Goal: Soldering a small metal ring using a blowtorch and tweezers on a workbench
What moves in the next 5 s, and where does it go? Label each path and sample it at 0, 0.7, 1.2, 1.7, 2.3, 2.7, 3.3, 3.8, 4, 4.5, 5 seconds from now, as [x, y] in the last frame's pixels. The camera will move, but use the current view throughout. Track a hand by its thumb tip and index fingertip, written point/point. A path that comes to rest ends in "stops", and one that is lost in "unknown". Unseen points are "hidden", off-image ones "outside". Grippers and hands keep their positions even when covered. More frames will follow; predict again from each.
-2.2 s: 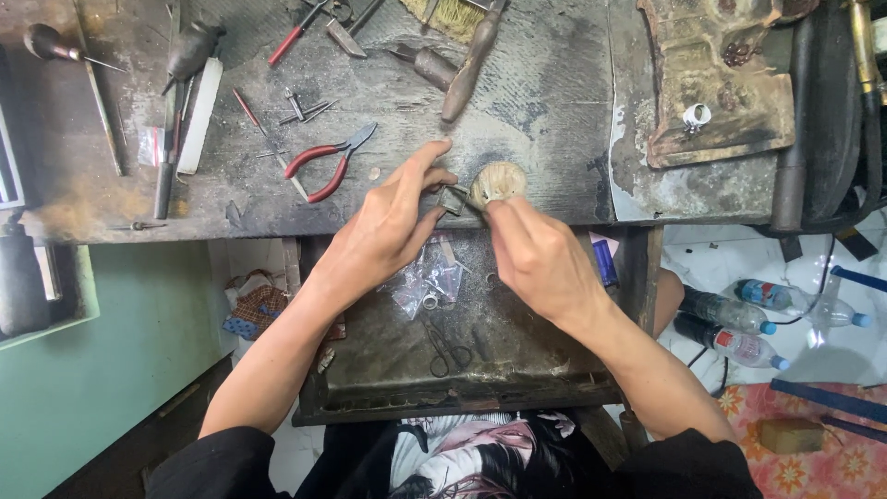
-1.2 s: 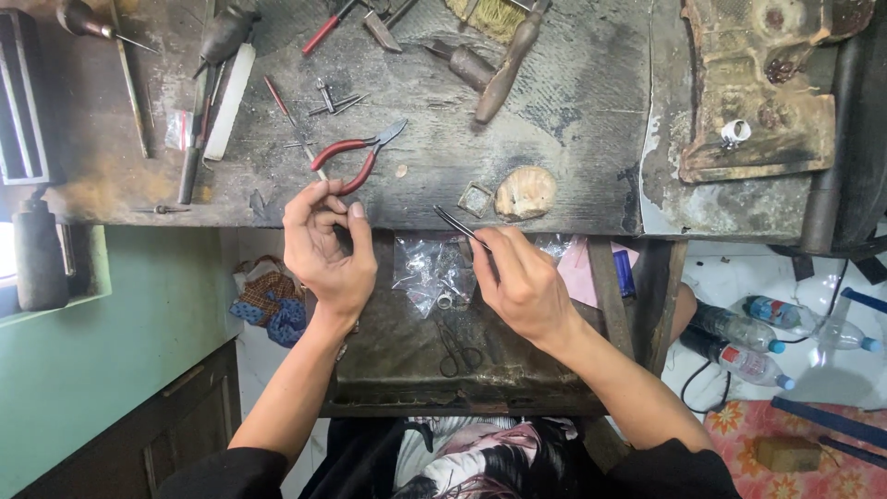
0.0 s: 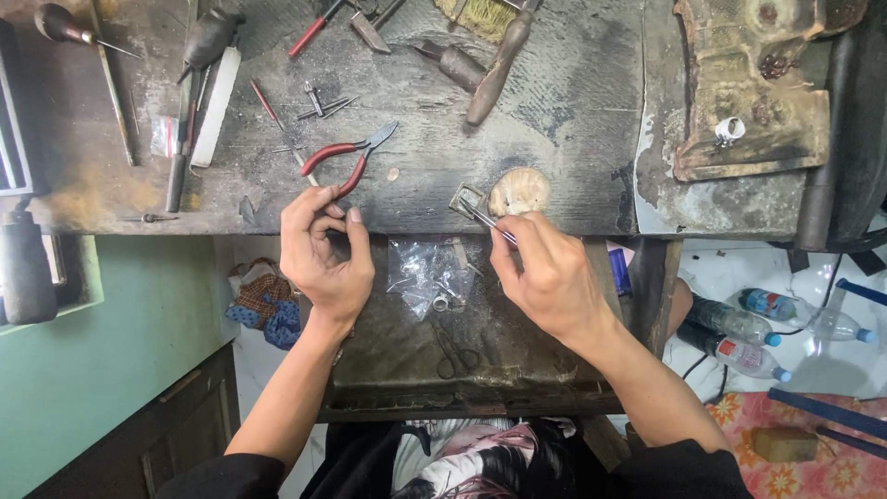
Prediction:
left hand: [348, 205]/[326, 194] [349, 205]/[329, 193] [349, 206]/[329, 194] [349, 206]/[329, 194] [351, 205]/[331, 194] [354, 203]/[334, 194] [469, 223]/[454, 156] [454, 223]/[439, 162] stops

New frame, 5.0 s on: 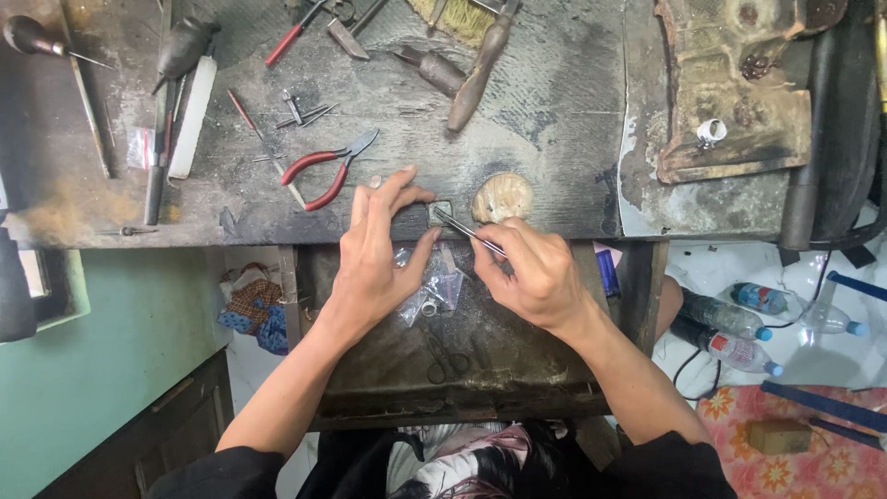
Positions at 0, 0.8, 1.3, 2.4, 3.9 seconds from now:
metal tweezers: [471, 233] [468, 234] [470, 235] [781, 184] [770, 179]
left hand: [435, 228]/[414, 169] [435, 227]/[417, 170] [434, 227]/[418, 170] [443, 221]/[416, 190] [441, 218]/[426, 201]
right hand: [476, 240]/[476, 236] [472, 242]/[469, 235] [474, 241]/[469, 237] [783, 184]/[778, 185] [775, 184]/[775, 182]

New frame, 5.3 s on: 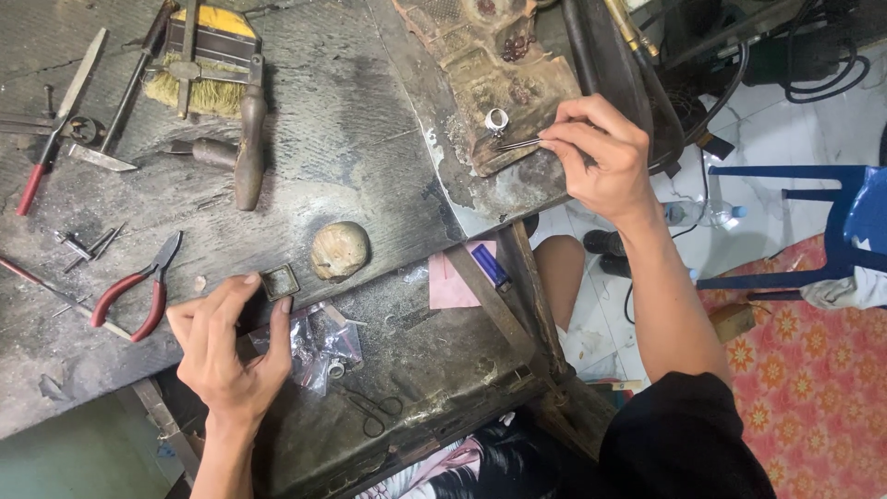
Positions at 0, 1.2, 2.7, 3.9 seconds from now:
right hand: [549, 129]/[542, 133] [566, 121]/[562, 127] [550, 132]/[544, 134] [546, 141]/[548, 146]

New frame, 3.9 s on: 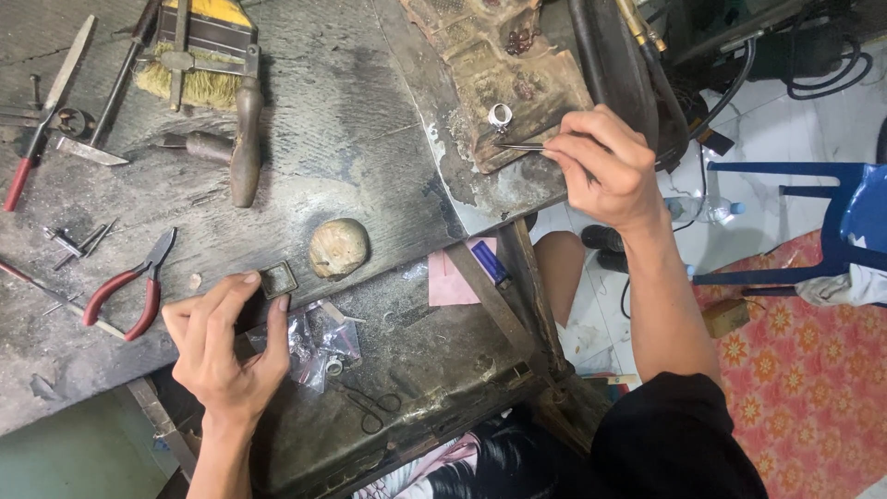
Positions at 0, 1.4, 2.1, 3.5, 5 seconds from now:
metal tweezers: [543, 147] [544, 144] [542, 145] [540, 165] [548, 134]
right hand: [550, 138]/[552, 143] [556, 135]/[551, 139] [555, 132]/[550, 138] [551, 152]/[555, 156] [567, 129]/[565, 132]

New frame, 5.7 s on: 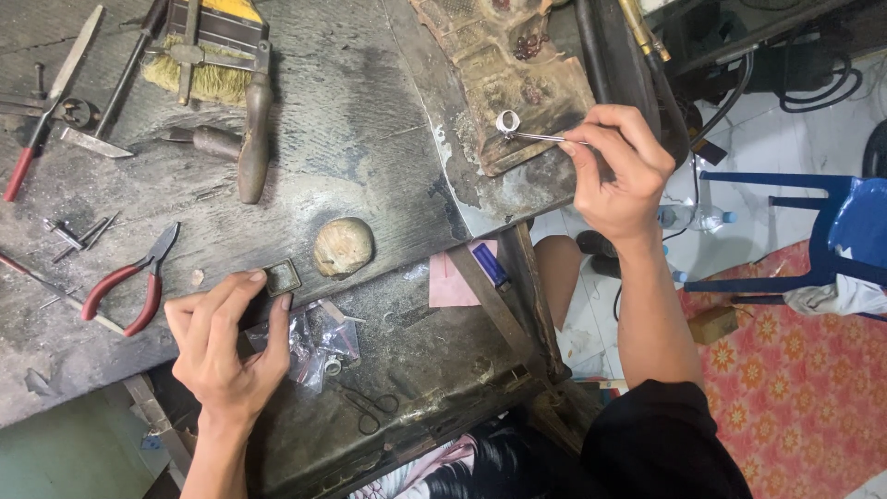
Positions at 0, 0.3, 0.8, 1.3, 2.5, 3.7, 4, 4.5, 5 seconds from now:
metal tweezers: [554, 139] [554, 137] [553, 137] [553, 142] [382, 180] stops
brass blowtorch: [639, 30] [639, 30] [639, 30] [639, 30] [639, 30] [533, 171] [525, 140] [531, 111] [528, 100]
left hand: [282, 288]/[262, 284] [281, 287]/[262, 285] [281, 288]/[263, 286] [282, 287]/[264, 285] [294, 307]/[261, 295] [620, 324]/[632, 316] [610, 295]/[624, 288] [620, 254]/[639, 248] [629, 234]/[647, 233]
right hand: [573, 130]/[570, 137] [572, 129]/[569, 134] [568, 134]/[567, 136] [567, 141]/[569, 138] [678, 68]/[701, 39] [742, 227]/[792, 235] [732, 182]/[780, 196] [617, 266]/[604, 272] [604, 273]/[595, 266]

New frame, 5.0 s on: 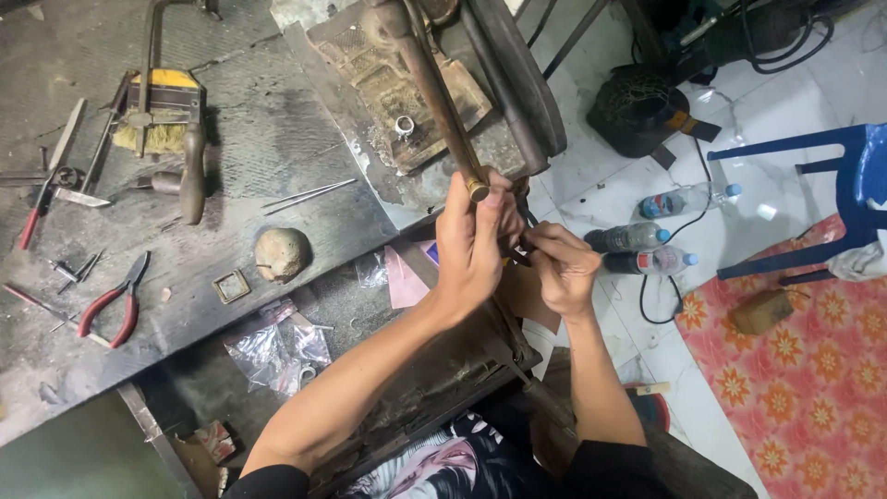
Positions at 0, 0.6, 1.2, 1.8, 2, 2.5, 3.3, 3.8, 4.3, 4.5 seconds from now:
brass blowtorch: [441, 108] [436, 110] [427, 118] [422, 122] [410, 137] [503, 111] [551, 101] [587, 140] [570, 148] [570, 147]
blue lighter: [434, 254] [434, 254] [434, 254] [434, 254] [434, 254] [434, 254] [434, 254] [435, 258] [437, 262] [446, 285]
left hand: [489, 192]/[510, 190] [485, 188]/[504, 189] [484, 189]/[502, 187] [477, 192]/[495, 193] [470, 199]/[488, 198] [515, 204]/[522, 205] [521, 219]/[538, 208] [528, 253]/[534, 247] [515, 265]/[533, 252] [513, 257]/[532, 228]
right hand: [527, 246]/[520, 241] [525, 249]/[519, 243] [527, 249]/[523, 251] [522, 249]/[519, 247] [524, 243]/[524, 244] [521, 255]/[518, 260] [476, 330]/[446, 289] [484, 316]/[460, 297] [495, 343]/[479, 341] [502, 344]/[490, 346]

